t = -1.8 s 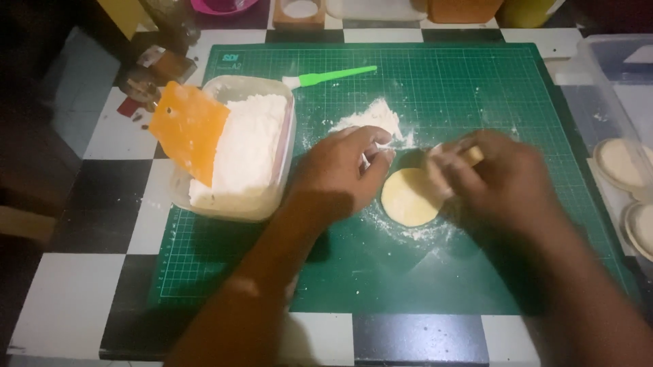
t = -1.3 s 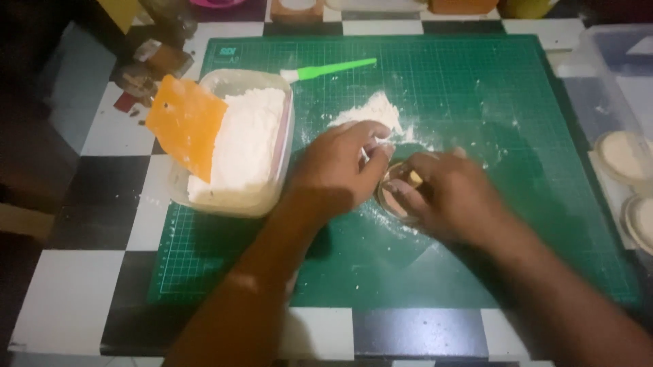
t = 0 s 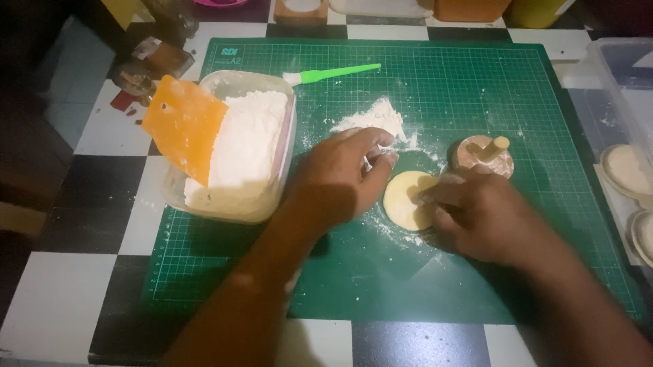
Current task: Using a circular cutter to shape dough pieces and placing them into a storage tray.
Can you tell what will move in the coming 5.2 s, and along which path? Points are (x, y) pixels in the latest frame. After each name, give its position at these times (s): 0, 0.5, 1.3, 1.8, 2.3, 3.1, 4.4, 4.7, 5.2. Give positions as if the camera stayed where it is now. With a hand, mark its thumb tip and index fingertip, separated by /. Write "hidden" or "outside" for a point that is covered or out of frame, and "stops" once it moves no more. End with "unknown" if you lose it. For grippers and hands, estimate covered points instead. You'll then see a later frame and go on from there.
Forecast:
flat dough disc: (412, 200) (406, 201) (405, 189) (409, 193) (399, 198) (403, 203) (403, 211) (410, 198) (405, 205)
right hand: (431, 212)/(416, 197) (416, 235)/(425, 223) (420, 231)/(423, 215) (415, 232)/(422, 212) (408, 236)/(402, 202) (410, 229)/(399, 198) (413, 210)/(398, 200) (416, 208)/(412, 212) (419, 201)/(399, 178)

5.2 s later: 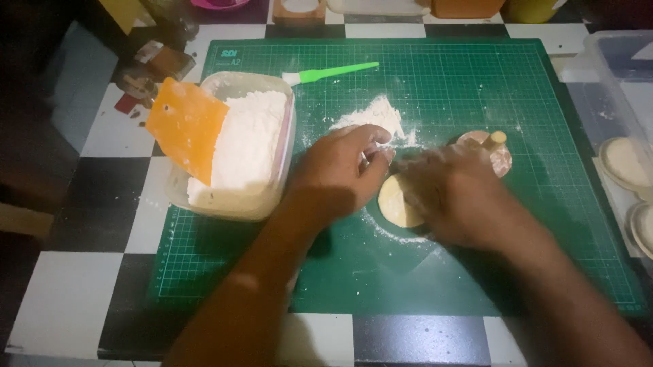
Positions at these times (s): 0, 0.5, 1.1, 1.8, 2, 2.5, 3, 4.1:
flat dough disc: (404, 201) (416, 173) (405, 195) (395, 210) (393, 198) (409, 198) (402, 177) (399, 197)
right hand: (418, 196)/(398, 174) (439, 191)/(434, 180) (413, 231)/(420, 210) (404, 233)/(411, 222) (416, 230)/(410, 211) (408, 233)/(411, 207) (419, 223)/(408, 197) (405, 231)/(412, 215)

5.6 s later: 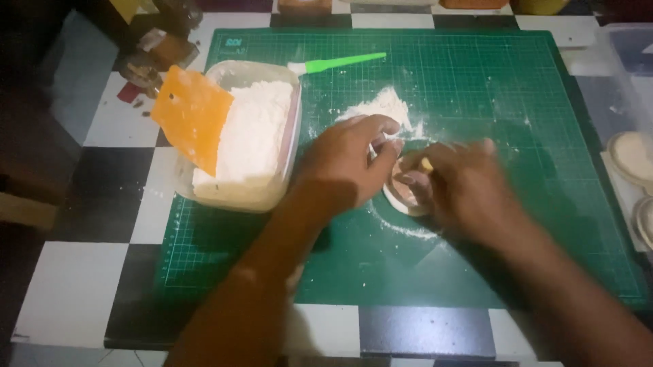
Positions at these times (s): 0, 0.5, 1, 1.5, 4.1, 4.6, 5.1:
round wooden dough press with handle: (414, 183) (413, 183) (412, 180) (421, 174) (475, 147) stops
left hand: (392, 147)/(394, 134) (394, 153)/(394, 137) (392, 151)/(393, 135) (393, 149)/(394, 136) outside outside outside
right hand: (411, 181)/(405, 176) (411, 188)/(405, 176) (404, 177)/(409, 173) (420, 173)/(418, 168) unknown

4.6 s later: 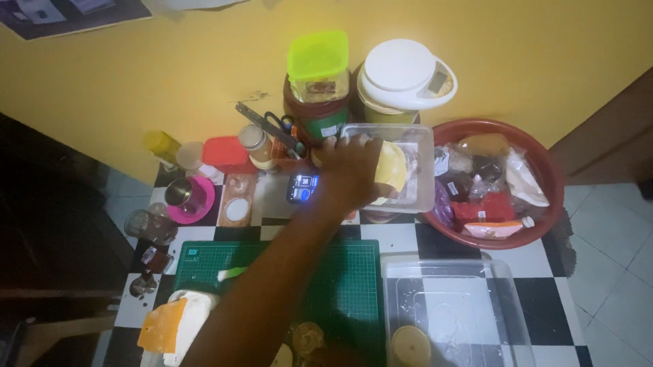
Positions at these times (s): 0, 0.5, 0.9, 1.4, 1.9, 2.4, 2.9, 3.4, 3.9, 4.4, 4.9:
flat dough disc: (283, 357) (283, 357) (270, 362) outside outside outside outside outside outside outside outside
round yellow plastic mold: hidden (307, 245) (263, 345) (215, 360) (229, 361) outside outside outside outside outside outside
left hand: (390, 192)/(376, 146) (324, 260)/(307, 223) outside/(248, 330) (195, 366)/(200, 351) outside/(214, 355) outside/(239, 365) outside outside outside outside outside

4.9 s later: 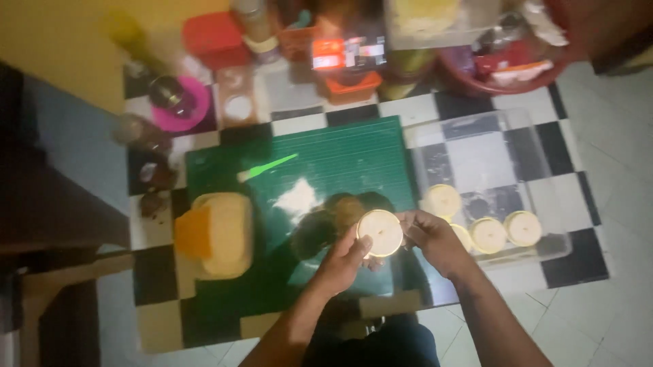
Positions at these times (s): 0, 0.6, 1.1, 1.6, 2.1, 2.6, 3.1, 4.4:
flat dough disc: (380, 232) (489, 193) (477, 192) (483, 190) (477, 192) (472, 194) (472, 194) hidden
round yellow plastic mold: (380, 233) (489, 194) (477, 193) (483, 191) (477, 193) (472, 195) (472, 195) hidden
left hand: (370, 236)/(376, 229) (431, 227)/(426, 222) (425, 240)/(423, 234) (429, 243)/(427, 238) (401, 246)/(405, 245) (288, 280)/(290, 269) (165, 242)/(157, 231) (173, 242)/(157, 223)
right hand: (402, 223)/(392, 224) (509, 171)/(492, 175) (491, 173)/(476, 176) (498, 167)/(487, 177) (456, 182)/(448, 179) (319, 241)/(310, 237) (229, 230)/(245, 216) (231, 237)/(245, 219)

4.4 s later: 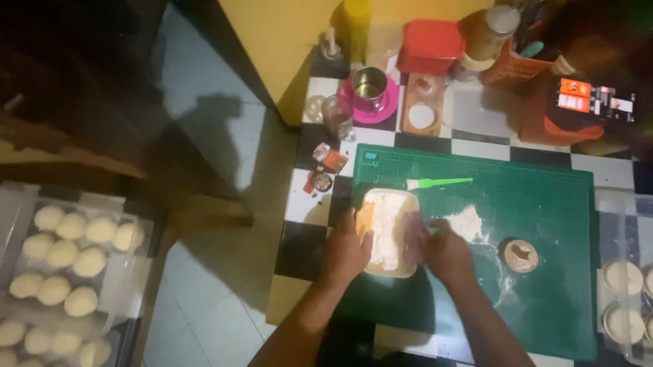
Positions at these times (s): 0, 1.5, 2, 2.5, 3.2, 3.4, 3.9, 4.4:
round dough ball: (128, 236) (119, 242) (115, 254) (176, 218) (376, 234) (376, 224) (385, 237) (386, 238)
right hand: (415, 248)/(428, 234) (110, 262)/(122, 239) (108, 267)/(110, 248) (163, 236)/(176, 209) (382, 246)/(378, 219) (389, 251)/(380, 209) (388, 250)/(385, 233) (392, 243)/(388, 228)

